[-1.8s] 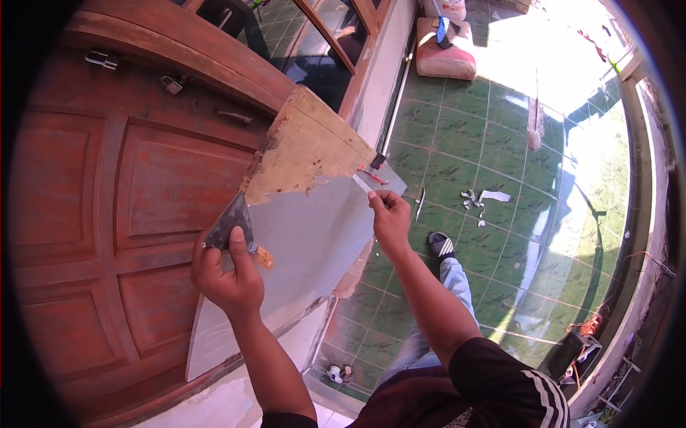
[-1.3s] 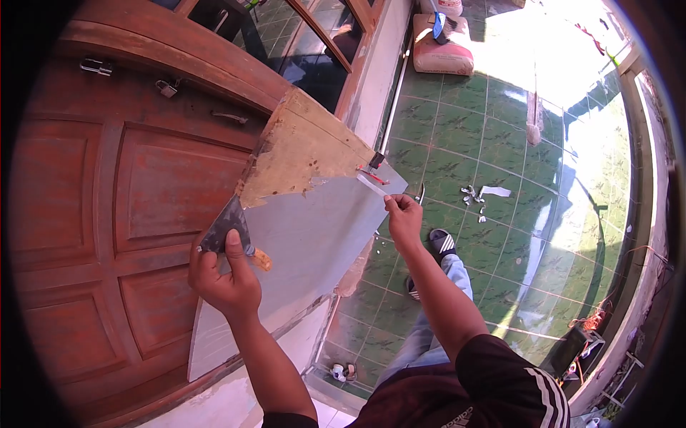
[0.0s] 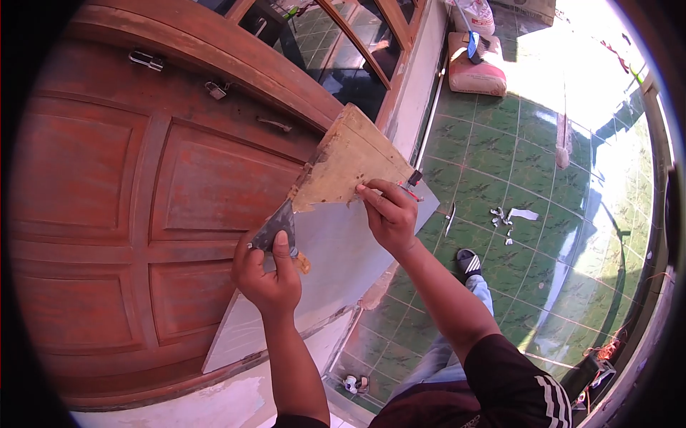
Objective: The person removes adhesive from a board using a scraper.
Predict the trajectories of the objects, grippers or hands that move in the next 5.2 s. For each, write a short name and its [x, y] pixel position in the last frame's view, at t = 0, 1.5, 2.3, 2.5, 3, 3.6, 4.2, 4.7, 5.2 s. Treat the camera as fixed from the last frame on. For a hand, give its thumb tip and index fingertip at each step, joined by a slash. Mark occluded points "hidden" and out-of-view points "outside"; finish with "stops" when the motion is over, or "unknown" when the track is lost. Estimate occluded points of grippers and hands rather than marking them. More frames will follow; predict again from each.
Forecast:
narrow white adhesive strip: hidden [372, 196] [383, 197] [389, 199] [400, 206] [412, 210] [484, 229] [524, 240] hidden
right hand: [366, 195]/[360, 186] [411, 227]/[410, 225] [388, 203]/[392, 208] [398, 207]/[402, 213] [412, 223]/[414, 228] [430, 228]/[432, 234] [500, 266]/[502, 272] [534, 239]/[531, 230] [523, 232]/[519, 218]

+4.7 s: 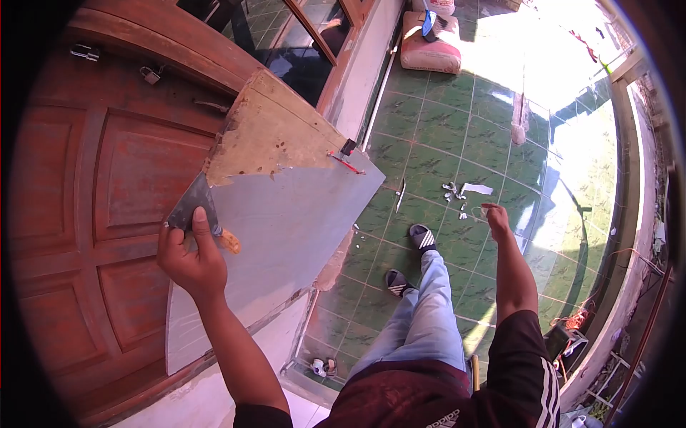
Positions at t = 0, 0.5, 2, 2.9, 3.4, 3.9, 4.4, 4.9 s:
right hand: [488, 212]/[485, 203] [475, 205]/[470, 190] [290, 171]/[282, 164] [282, 169]/[280, 162] [286, 169]/[284, 166] [309, 181]/[308, 179] [297, 172]/[298, 169] [343, 198]/[343, 194]

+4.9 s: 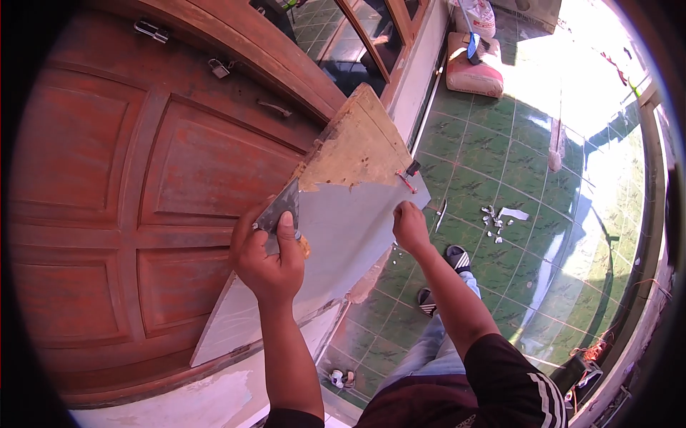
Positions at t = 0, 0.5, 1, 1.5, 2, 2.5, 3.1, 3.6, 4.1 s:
metal scraper with wooden handle: [285, 214] [308, 223] [398, 164] [350, 161] [348, 160] [369, 188] [369, 200] [366, 204] [383, 207]
left hand: [287, 212]/[282, 215] [313, 233]/[299, 231] [277, 212]/[268, 195] [277, 202]/[255, 181] [290, 215]/[257, 187] [292, 221]/[259, 187] [295, 223]/[261, 188] [294, 222]/[261, 184] [290, 219]/[261, 183]
right hand: [399, 214]/[399, 210] [309, 246]/[305, 238] [397, 168]/[405, 165] [349, 162]/[356, 155] [349, 165]/[361, 158] [383, 201]/[368, 177] [331, 184]/[352, 172] [333, 187]/[340, 186] [350, 195]/[358, 186]

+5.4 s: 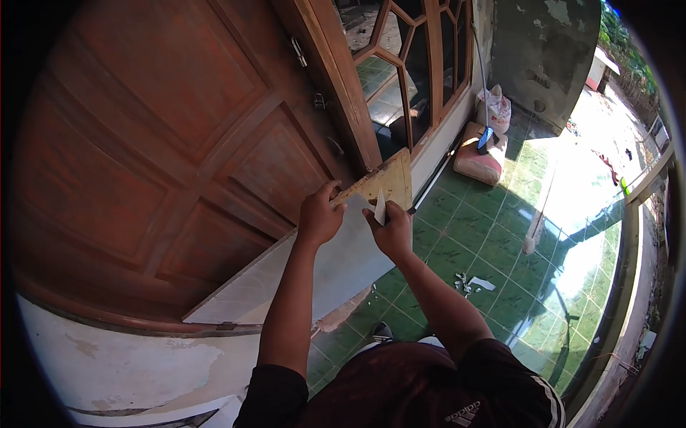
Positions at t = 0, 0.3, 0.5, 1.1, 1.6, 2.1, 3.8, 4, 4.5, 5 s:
metal scraper with wooden handle: [381, 212] [366, 219] [365, 223] [366, 231] [370, 227] [426, 309] hidden [438, 293] [385, 182] [362, 182]
left hand: [345, 206]/[338, 183] [346, 209]/[338, 184] [343, 208]/[338, 184] [344, 207]/[339, 184] [345, 210]/[342, 194] [329, 203]/[319, 190] unknown
right hand: [368, 212]/[373, 206] [362, 209]/[362, 194] [363, 207]/[363, 195] [356, 219]/[362, 213] [374, 240]/[374, 225] [424, 215]/[415, 216] unknown

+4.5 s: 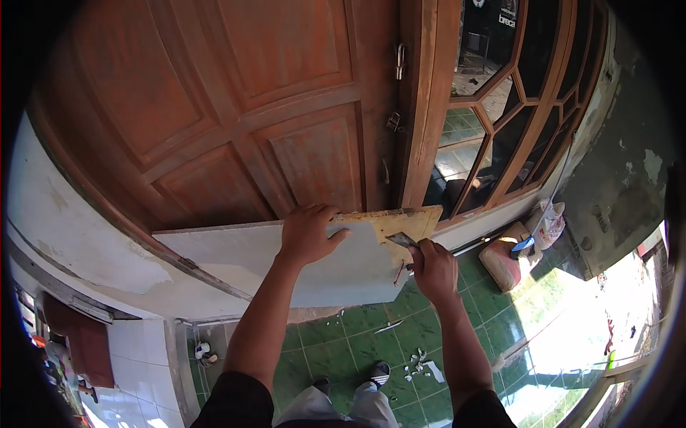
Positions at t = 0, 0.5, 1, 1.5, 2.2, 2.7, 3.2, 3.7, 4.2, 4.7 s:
metal scraper with wooden handle: [405, 242] [381, 230] [388, 231] [392, 230] [371, 251] [397, 242] [375, 270] [355, 268] [351, 262] [346, 272]
left hand: [348, 230]/[336, 213] [345, 238]/[334, 219] [341, 239]/[339, 217] [336, 230]/[342, 215] [337, 233]/[343, 220] [338, 237]/[343, 222] [339, 239]/[343, 225] [337, 239]/[344, 224] [338, 236]/[345, 221] [339, 232]/[343, 217]
right hand: [412, 248]/[419, 248] [392, 231]/[399, 227] [398, 234]/[405, 232] [408, 239]/[407, 236] [382, 258]/[387, 255] [403, 249]/[409, 249] [364, 260]/[381, 251] [371, 246]/[371, 243] [368, 251]/[366, 251] [363, 267]/[364, 264]

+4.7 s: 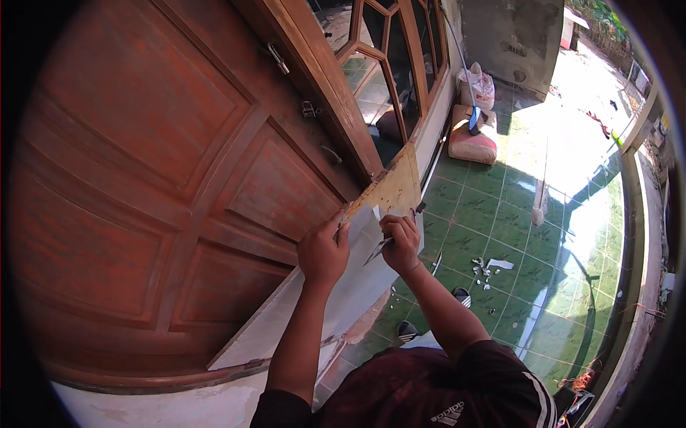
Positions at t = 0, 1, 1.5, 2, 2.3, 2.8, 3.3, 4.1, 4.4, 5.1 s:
metal scraper with wooden handle: [378, 250] [399, 280] [411, 300] [439, 239] [430, 230] [408, 214] [404, 197] [404, 198] stops
long white adhesive strip: [377, 214] [392, 235] [411, 267] hidden hidden hidden hidden hidden hidden hidden
right hand: [387, 234]/[386, 231] [406, 270]/[406, 266] [422, 294]/[419, 289] [448, 249]/[448, 244] [429, 248]/[438, 239] [418, 215]/[419, 207] [417, 192]/[412, 190] [413, 195]/[411, 194] [413, 195]/[413, 193] [410, 207]/[410, 204]

